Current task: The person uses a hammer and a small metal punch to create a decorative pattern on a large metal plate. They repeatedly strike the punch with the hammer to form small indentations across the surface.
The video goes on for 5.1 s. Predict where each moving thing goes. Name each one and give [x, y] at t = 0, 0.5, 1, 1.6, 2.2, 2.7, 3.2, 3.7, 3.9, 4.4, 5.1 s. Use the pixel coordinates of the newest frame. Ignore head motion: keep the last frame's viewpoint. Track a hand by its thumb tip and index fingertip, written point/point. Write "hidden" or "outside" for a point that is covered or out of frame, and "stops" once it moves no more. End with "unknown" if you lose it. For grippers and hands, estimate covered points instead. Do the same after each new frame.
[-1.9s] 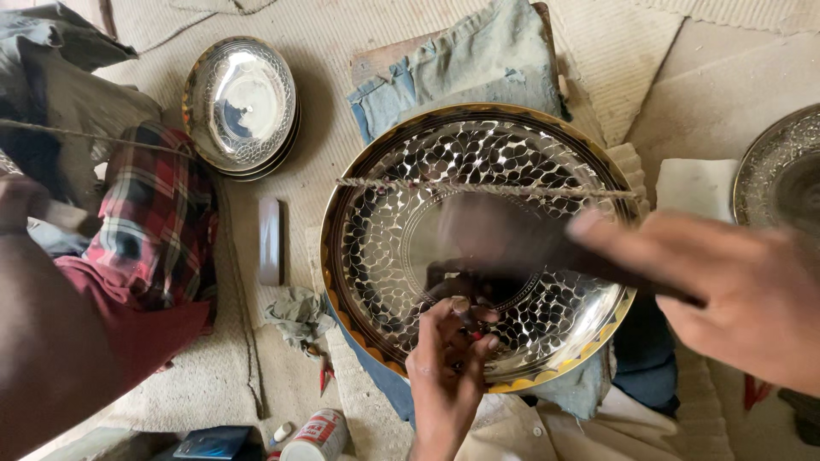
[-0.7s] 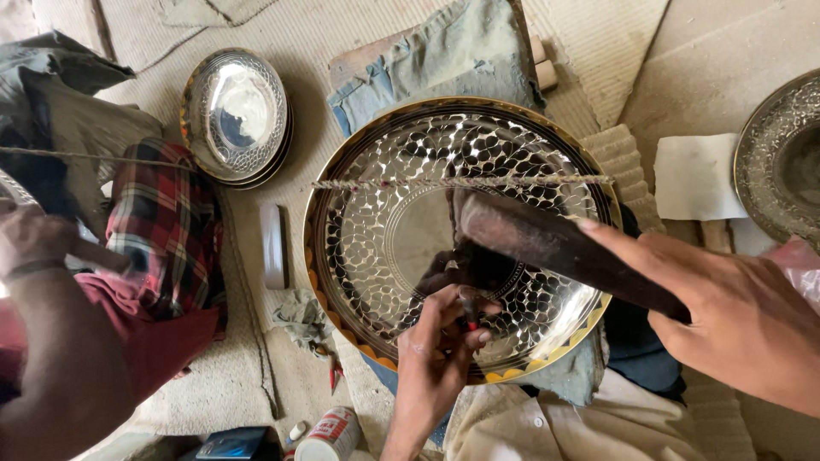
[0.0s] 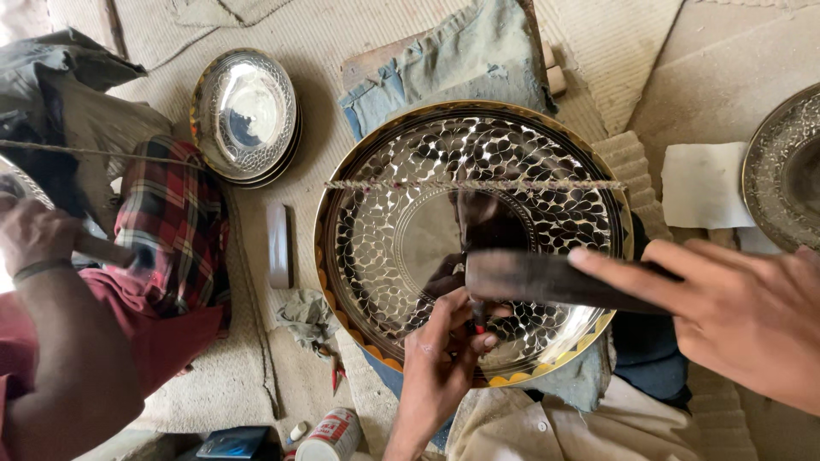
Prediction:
dark wooden mallet stick: [570, 282] [575, 265] [629, 209] [582, 286] [566, 288] [581, 258] [570, 284] [573, 268] [574, 267] [562, 276] [617, 251]
left hand: [489, 335]/[478, 292] [489, 335]/[478, 290] [475, 330]/[467, 295] [486, 332]/[485, 293] [480, 330]/[475, 294] [481, 331]/[477, 293] [481, 332]/[478, 292] [483, 335]/[479, 291] [481, 335]/[479, 291] [474, 328]/[472, 294] [474, 335]/[469, 295]
right hand: [663, 301]/[588, 242] [687, 294]/[588, 260] [660, 282]/[640, 199] [702, 285]/[601, 263] [662, 310]/[594, 263] [660, 309]/[592, 257] [664, 309]/[593, 254] [674, 304]/[591, 267] [677, 299]/[585, 263] [661, 288]/[585, 249] [664, 302]/[647, 223]

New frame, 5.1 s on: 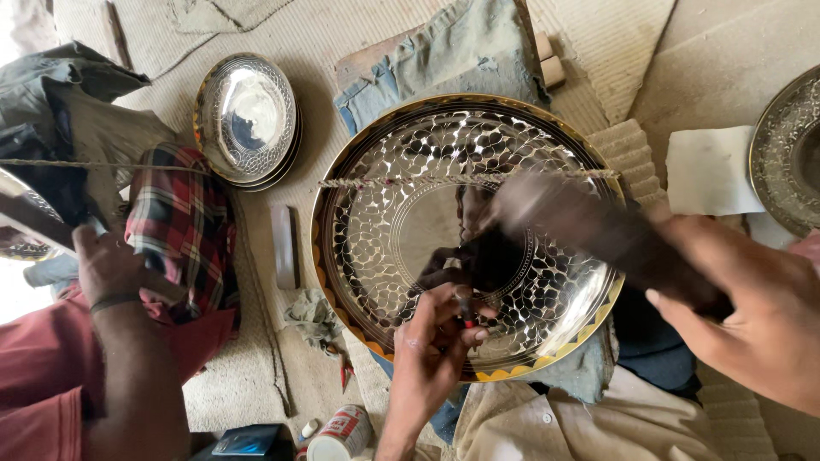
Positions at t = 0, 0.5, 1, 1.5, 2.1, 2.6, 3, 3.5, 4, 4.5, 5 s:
dark wooden mallet stick: [612, 239] [573, 262] [572, 270] [563, 279] [564, 277] [555, 278] [711, 297] [742, 271] [698, 259] [615, 267] [611, 256]
small metal punch with red band: [466, 309] [466, 308] [467, 309] [465, 314] [460, 313] [461, 317] [439, 309] [491, 294] [521, 302] [516, 304] [520, 299]
left hand: [473, 328]/[467, 288] [476, 328]/[465, 287] [476, 327]/[465, 289] [473, 327]/[468, 286] [469, 328]/[464, 289] [467, 329]/[457, 296] [457, 320]/[432, 297] [506, 306]/[487, 279] [520, 315]/[522, 289] stops
right hand: [663, 290]/[639, 210] [684, 302]/[586, 257] [664, 301]/[592, 241] [670, 293]/[586, 247] [672, 297]/[581, 246] [661, 293]/[572, 245] [650, 324]/[683, 283] [675, 335]/[713, 319] [702, 311]/[741, 256] [708, 302]/[687, 264] [679, 294]/[658, 239]

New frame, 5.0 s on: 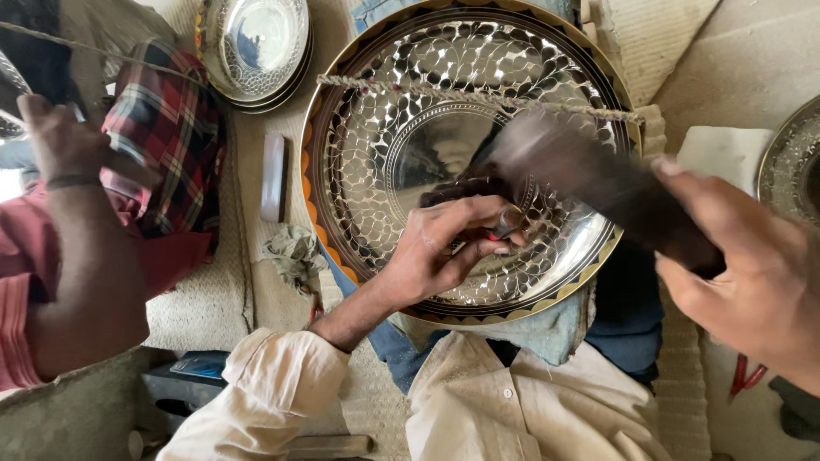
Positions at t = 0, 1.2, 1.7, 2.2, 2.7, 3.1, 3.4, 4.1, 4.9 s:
dark wooden mallet stick: [609, 192] [599, 187] [589, 208] [581, 198] [607, 208] [584, 211] [607, 193] [581, 216] [590, 211]
small metal punch with red band: [504, 227] [500, 230] [494, 233] [505, 227] [490, 232] [494, 231] [494, 230] [488, 236] [480, 236]
left hand: [496, 247]/[507, 212] [494, 249]/[506, 214] [495, 243]/[507, 209] [492, 242]/[507, 213] [484, 249]/[500, 214] [487, 250]/[503, 221] [484, 246]/[506, 218] [480, 247]/[501, 211] [473, 247]/[497, 206]
right hand: [669, 245]/[666, 168] [666, 231]/[656, 147] [676, 239]/[652, 171] [679, 235]/[637, 171] [705, 228]/[677, 178] [668, 247]/[643, 191] [660, 247]/[643, 185] [665, 245]/[641, 179] [670, 243]/[649, 169]

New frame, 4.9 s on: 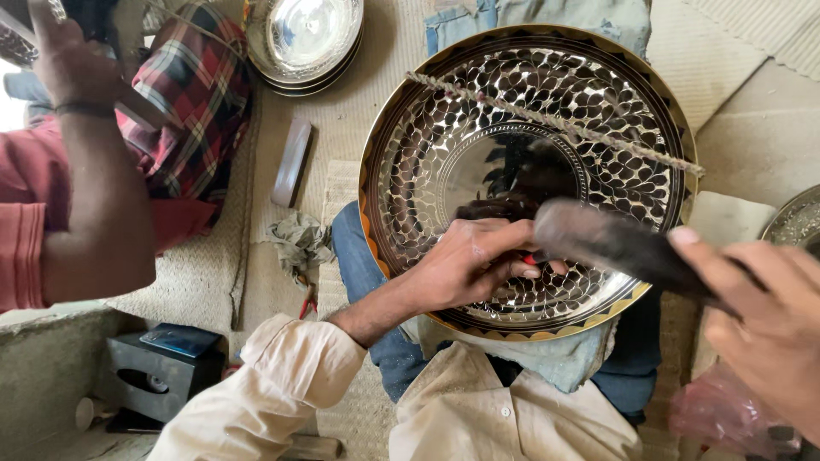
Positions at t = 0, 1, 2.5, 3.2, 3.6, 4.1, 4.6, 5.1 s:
dark wooden mallet stick: [634, 254] [661, 239] [614, 244] [633, 225] [629, 231] [609, 251] [616, 241] [629, 237]
small metal punch with red band: [536, 257] [497, 232] [522, 253] [527, 243] [523, 246] [515, 255] [512, 253] [473, 235]
left hand: [523, 267]/[563, 232] [508, 248]/[506, 210] [523, 258]/[527, 238] [528, 257]/[535, 234] [523, 256]/[532, 235] [519, 255]/[529, 232] [518, 250]/[525, 235] [494, 255]/[473, 212]
right hand: [704, 296]/[705, 225] [701, 284]/[717, 212] [706, 278]/[668, 206] [693, 275]/[688, 193] [683, 261]/[668, 192] [702, 280]/[659, 225] [709, 267]/[679, 209] [723, 282]/[667, 212]

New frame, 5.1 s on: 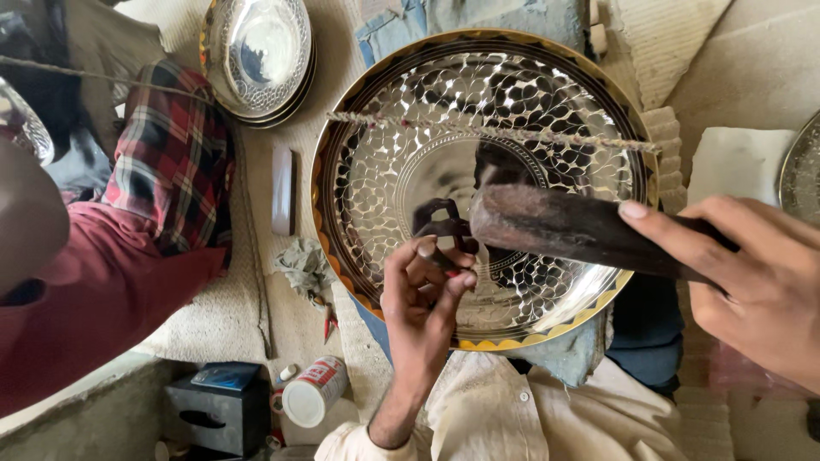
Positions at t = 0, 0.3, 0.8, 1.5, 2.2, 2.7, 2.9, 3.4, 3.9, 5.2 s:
dark wooden mallet stick: [600, 233] [579, 245] [611, 225] [564, 240] [583, 231] [568, 253] [571, 250] [571, 220] [747, 286] hidden
small metal punch with red band: [439, 261] [462, 267] [466, 266] [468, 271] [469, 265] [468, 265] [468, 264] [467, 264] [313, 315] [293, 332]
left hand: [465, 276]/[434, 239] [475, 281]/[454, 249] [473, 278]/[465, 245] [476, 280]/[470, 246] [473, 282]/[471, 248] [477, 284]/[472, 258] [474, 283]/[471, 253] [473, 283]/[470, 261] [346, 313]/[301, 299] [319, 329]/[275, 317]
right hand: [710, 264]/[629, 205] [707, 255]/[609, 221] [670, 260]/[626, 208] [665, 266]/[610, 214] [651, 263]/[615, 193] [673, 260]/[609, 209] [676, 270]/[601, 217] [661, 247]/[605, 189] [704, 288]/[732, 249] [467, 427]/[437, 359]

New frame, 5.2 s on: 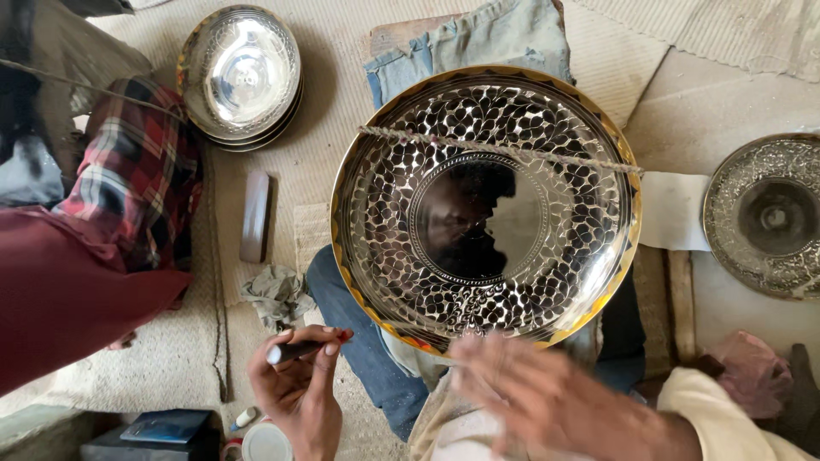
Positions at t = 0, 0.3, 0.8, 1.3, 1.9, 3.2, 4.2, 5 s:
dark wooden mallet stick: hidden hidden [670, 393] [741, 426] [645, 382] [632, 339] [659, 348] [687, 367]
small metal punch with red band: [305, 347] [353, 338] [534, 295] [550, 336] [548, 344] [546, 323] [547, 328] [542, 301]
left hand: [331, 345]/[288, 331] [378, 343]/[354, 314] [518, 316]/[550, 280] [516, 339]/[575, 329] [517, 349]/[574, 339] [489, 320]/[564, 310] [512, 330]/[570, 318] [515, 312]/[564, 289]
right hand: [492, 433]/[463, 364] [510, 447]/[482, 390] [687, 399]/[658, 337] [680, 363]/[710, 328] [661, 397]/[687, 369] [665, 378]/[695, 335] [673, 386]/[698, 329] [644, 373]/[665, 348]

